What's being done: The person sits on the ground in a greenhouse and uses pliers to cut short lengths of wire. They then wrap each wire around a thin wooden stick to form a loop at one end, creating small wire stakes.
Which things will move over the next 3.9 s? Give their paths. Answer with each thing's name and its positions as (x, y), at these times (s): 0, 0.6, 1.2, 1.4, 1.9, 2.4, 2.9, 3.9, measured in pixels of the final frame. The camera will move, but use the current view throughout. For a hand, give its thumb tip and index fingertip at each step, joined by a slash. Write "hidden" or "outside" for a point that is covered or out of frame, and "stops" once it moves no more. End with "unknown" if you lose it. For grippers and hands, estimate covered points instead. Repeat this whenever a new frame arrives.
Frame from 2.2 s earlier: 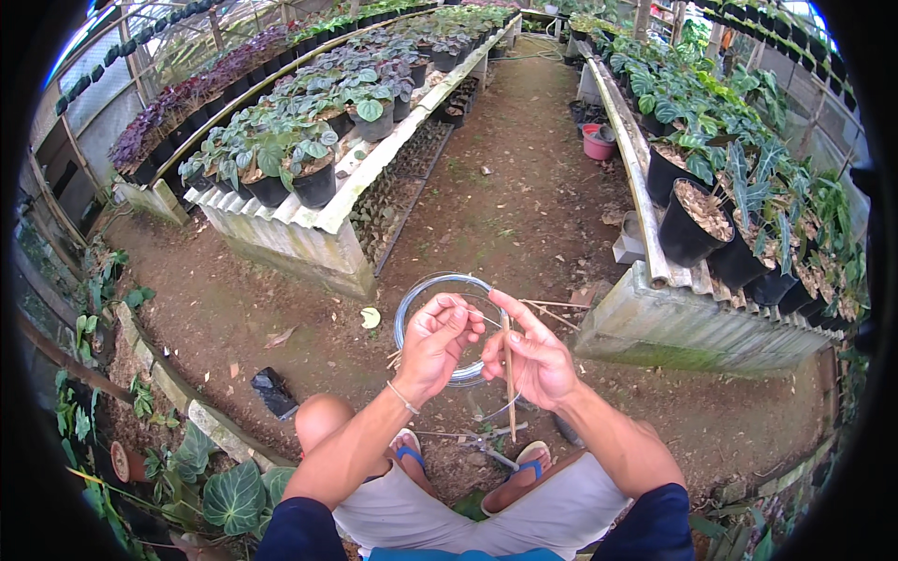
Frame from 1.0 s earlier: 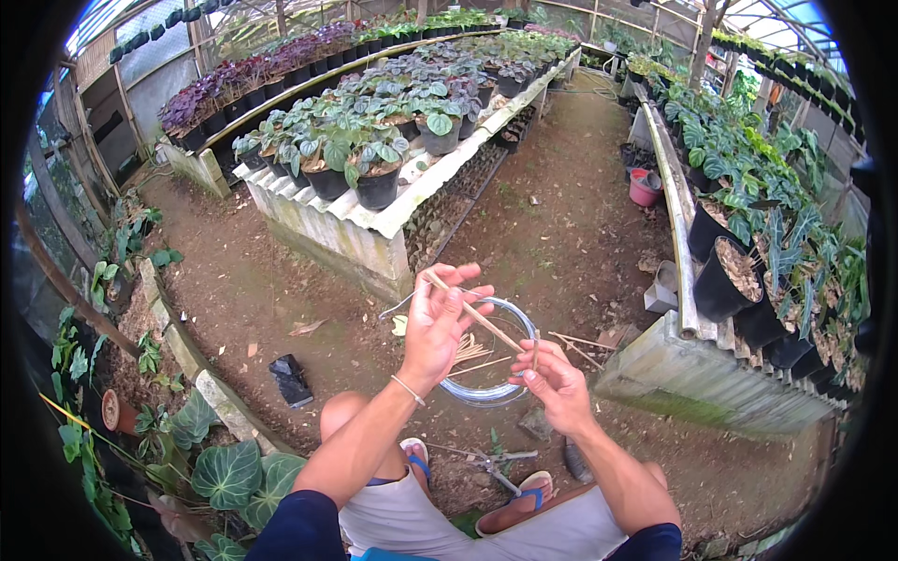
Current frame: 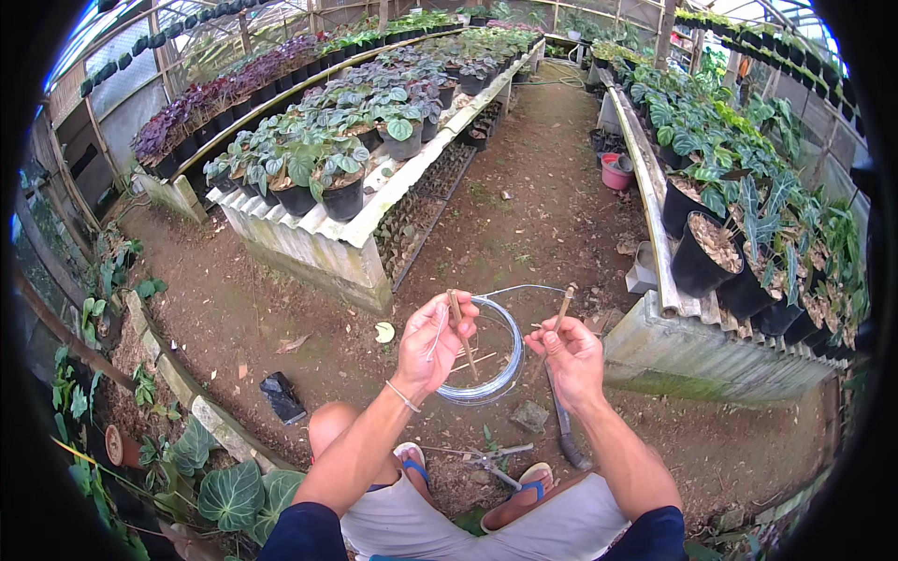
short piece of wire: (508, 289) (506, 278) (508, 281) (502, 283) (487, 287) (489, 286) (518, 298) (497, 411)
thin wooden stick: (464, 337) (465, 320) (471, 326) (471, 331) (461, 326) (462, 330) (454, 362) hidden
thin wooden stick: (557, 325) (546, 326) (538, 327) (528, 332) (514, 336) (523, 345) (560, 340) (520, 384)
left hand: (444, 307)/(466, 295) (475, 325)/(474, 301) (488, 334)/(479, 308) (485, 332)/(475, 310) (479, 323)/(466, 310) (480, 325)/(467, 309) (495, 343)/(493, 326) (501, 345)/(502, 340)
right hand: (545, 333)/(543, 324) (529, 343)/(529, 333) (524, 345)/(527, 325) (518, 349)/(522, 329) (510, 357)/(514, 338) (517, 353)/(520, 344) (559, 326)/(540, 326) (513, 345)/(494, 364)

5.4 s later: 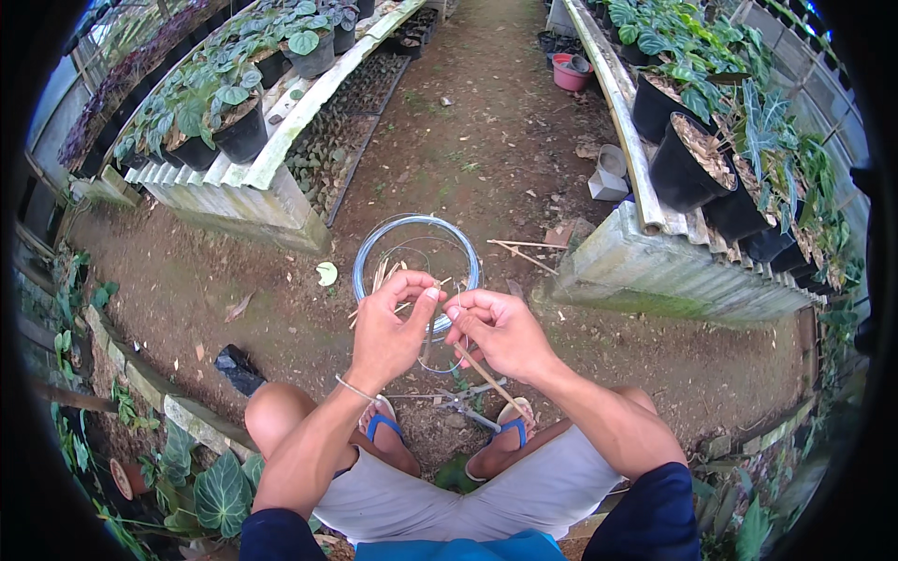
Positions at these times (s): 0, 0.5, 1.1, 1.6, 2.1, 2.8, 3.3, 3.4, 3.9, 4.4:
short piece of wire: (441, 369) (448, 367) (456, 367) (457, 372) (454, 373) (450, 363) (454, 350) (456, 349) (451, 337) (455, 332)
thin wooden stick: (428, 337) (436, 307) hidden hidden hidden hidden hidden hidden hidden hidden
thin wooden stick: (488, 379) (509, 372) hidden hidden (473, 368) hidden hidden hidden (479, 344) hidden
left hand: (433, 291)/(432, 285) (439, 294)/(441, 290) (450, 300)/(452, 291) (456, 302)/(456, 294) (452, 297)/(453, 293) (454, 315)/(455, 316) (454, 331)/(449, 334) (457, 327)/(452, 330) (467, 324)/(460, 311) (454, 341)/(448, 339)
right hand: (451, 310)/(442, 316) (460, 308)/(454, 315) (466, 309)/(461, 314) (466, 315)/(465, 321) (457, 308)/(454, 314) (453, 327)/(464, 335) (459, 339)/(481, 343) (462, 334)/(479, 340) (461, 309)/(456, 310) (472, 329)/(466, 318)

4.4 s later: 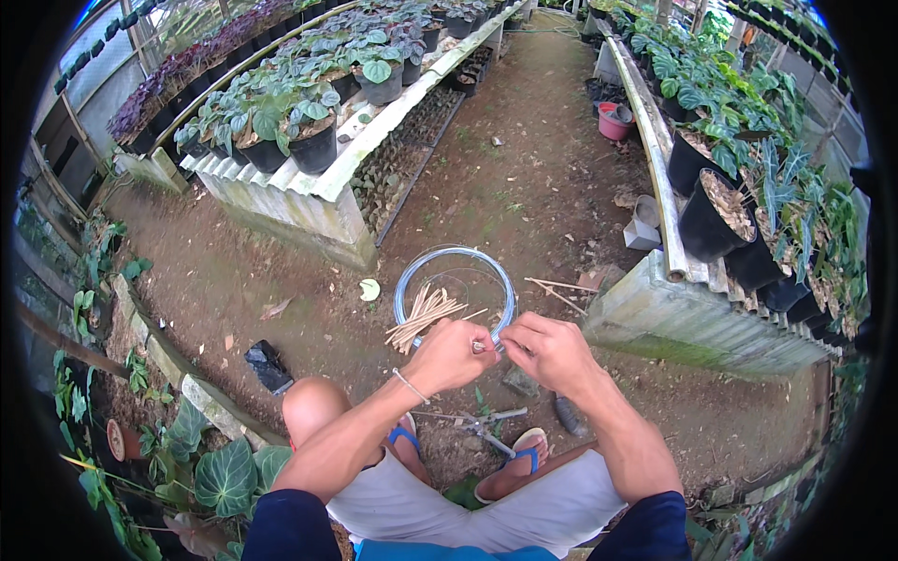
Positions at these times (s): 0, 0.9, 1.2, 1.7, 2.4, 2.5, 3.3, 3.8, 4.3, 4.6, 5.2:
short piece of wire: (494, 351) (490, 369) (507, 385) (517, 390) (512, 390) (510, 389) (515, 306) (505, 290) (520, 289) (513, 288) (506, 292)
thin wooden stick: hidden hidden (460, 326) (482, 331) (487, 335) (487, 334) (473, 332) (457, 342) (470, 326) (464, 318) (461, 319)
thin wooden stick: hidden hidden (540, 343) (547, 351) (545, 369) (542, 368) (554, 336) (550, 315) (564, 301) (555, 300) (547, 305)
left hand: (491, 359)/(485, 357) (501, 350)/(499, 348) (469, 289)/(497, 290) (504, 331)/(509, 315) (503, 331)/(507, 314) (503, 329)/(506, 315) (471, 295)/(460, 288) (456, 289)/(447, 290) (472, 301)/(460, 300) (457, 294)/(459, 288) (454, 287)/(463, 267)
right hand: (510, 349)/(507, 338) (505, 323)/(503, 320) (532, 305)/(531, 306) (526, 322)/(523, 313) (518, 336)/(533, 336) (517, 335)/(529, 331) (551, 297)/(531, 284) (537, 309)/(534, 292) (553, 302)/(560, 279) (548, 300)/(555, 280) (546, 301)/(544, 284)

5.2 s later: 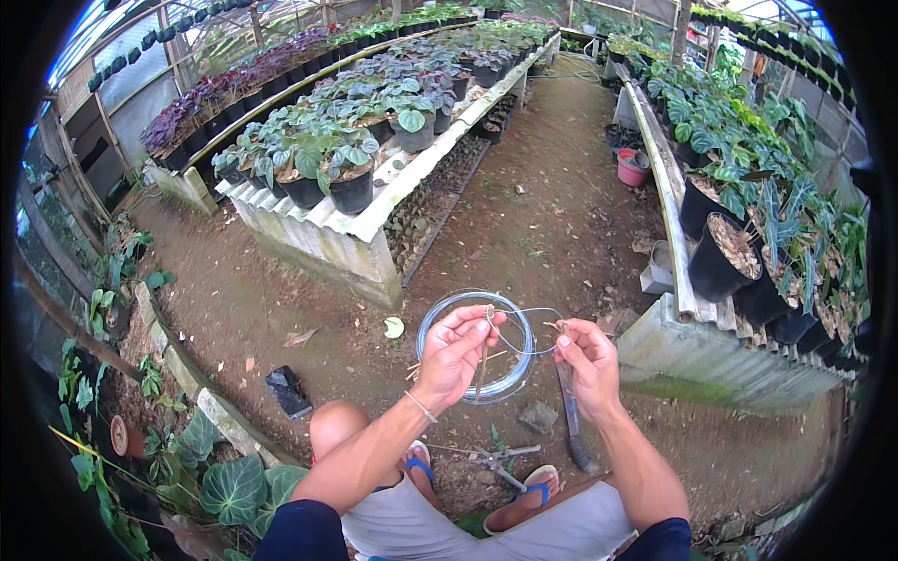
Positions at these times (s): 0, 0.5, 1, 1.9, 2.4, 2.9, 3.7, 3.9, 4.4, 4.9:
short piece of wire: (526, 331) (524, 330) (520, 330) (524, 353) (528, 356) (529, 340) (528, 351) (527, 352) (535, 336) (529, 329)
thin wooden stick: (484, 353) (481, 352) (478, 355) (491, 382) (496, 376) (501, 373) (499, 385) (495, 386) (501, 383) (492, 374)
thin wooden stick: (563, 344) (561, 342) (560, 356) hidden hidden hidden hidden hidden (574, 372) (546, 371)
left hand: (479, 325)/(488, 308) (470, 315)/(483, 308) (474, 315)/(482, 305) (510, 350)/(512, 344) (519, 359)/(519, 353) (501, 342)/(500, 334) (517, 354)/(521, 340) (518, 356)/(523, 333) (508, 351)/(517, 335) (488, 335)/(493, 315)
right hand: (561, 340)/(560, 325) (558, 340)/(558, 327) (559, 341)/(558, 328) (531, 378)/(533, 358) (537, 388)/(542, 361) (545, 365)/(544, 353) (532, 378)/(537, 355) (534, 379)/(541, 346) (538, 377)/(554, 326) (550, 356)/(562, 312)

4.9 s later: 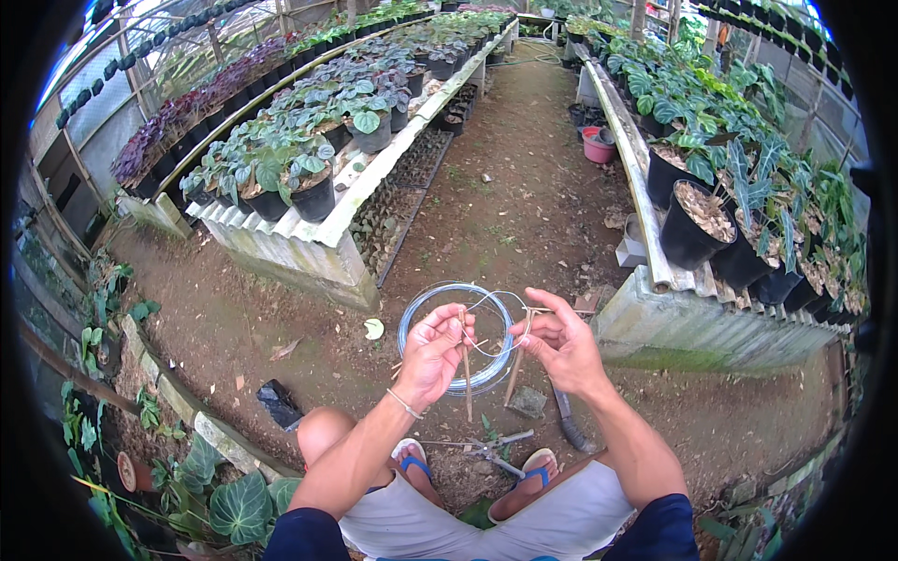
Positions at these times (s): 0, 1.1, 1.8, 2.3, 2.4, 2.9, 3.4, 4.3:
short piece of wire: (497, 316) (490, 309) (471, 302) (475, 306) stops
thin wooden stick: (466, 365) (457, 349) (434, 354) (435, 359) (436, 358) (438, 363) (429, 360) (433, 352)
thin wooden stick: (519, 356) (523, 356) (501, 350) stops
left hand: (457, 326)/(460, 306) (457, 316)/(453, 291) (421, 304)/(430, 293) (428, 311)/(436, 301) (430, 314)/(438, 304) (428, 318)/(434, 312) (439, 316)/(440, 307) (416, 305)/(424, 294)
right hand: (522, 340)/(528, 295) (521, 327)/(522, 294) (500, 322)/(503, 291) (503, 323)/(505, 290) (504, 323)/(504, 291) (505, 327)/(504, 297) stops

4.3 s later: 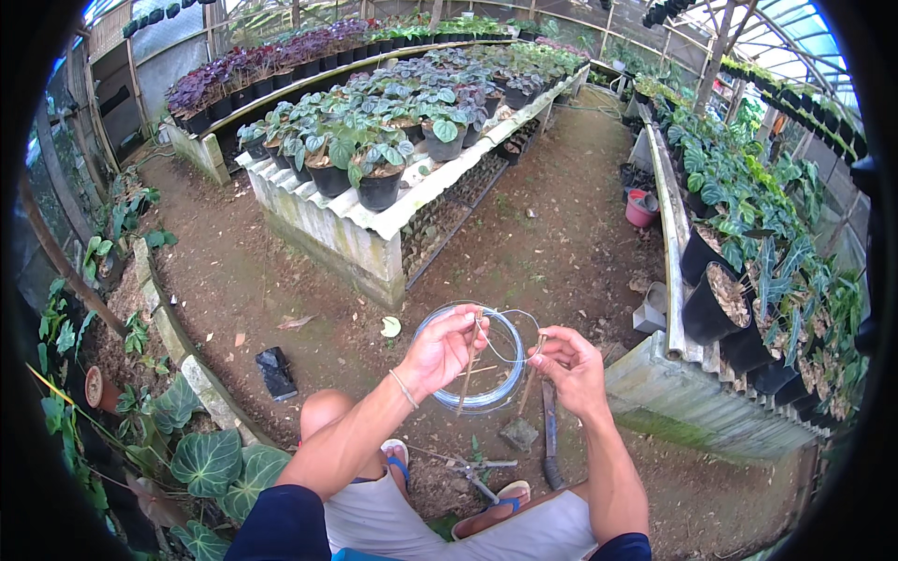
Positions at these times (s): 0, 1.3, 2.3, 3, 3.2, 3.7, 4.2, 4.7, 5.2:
short piece of wire: (512, 332) (514, 332) (520, 331) (506, 325) (501, 319) (489, 305) (478, 293) (467, 308) (493, 349)
thin wooden stick: (469, 363) (464, 353) (463, 369) (460, 355) (455, 351) (446, 342) (437, 335) (434, 321) (433, 345)
thin wooden stick: (530, 376) (536, 354) (515, 359) (528, 341) (522, 334) (510, 317) (495, 301) hidden hidden
metal pliers: (470, 467) (470, 467) (470, 467) (470, 467) (470, 467) (470, 467) (484, 454) (524, 375) (532, 393)
left hand: (465, 316)/(474, 308) (479, 327)/(484, 309) (478, 330)/(481, 316) (470, 323)/(475, 307) (465, 317)/(470, 302) (455, 309)/(460, 292) (449, 299)/(451, 283) (463, 314)/(463, 298) (487, 352)/(492, 333)
right hand: (534, 361)/(539, 334) (532, 358)/(541, 332) (540, 346)/(563, 318) (532, 347)/(543, 324) (500, 398)/(501, 387) (485, 484)/(492, 465) (491, 463)/(497, 456) (548, 417)/(552, 380) (546, 427)/(537, 381)

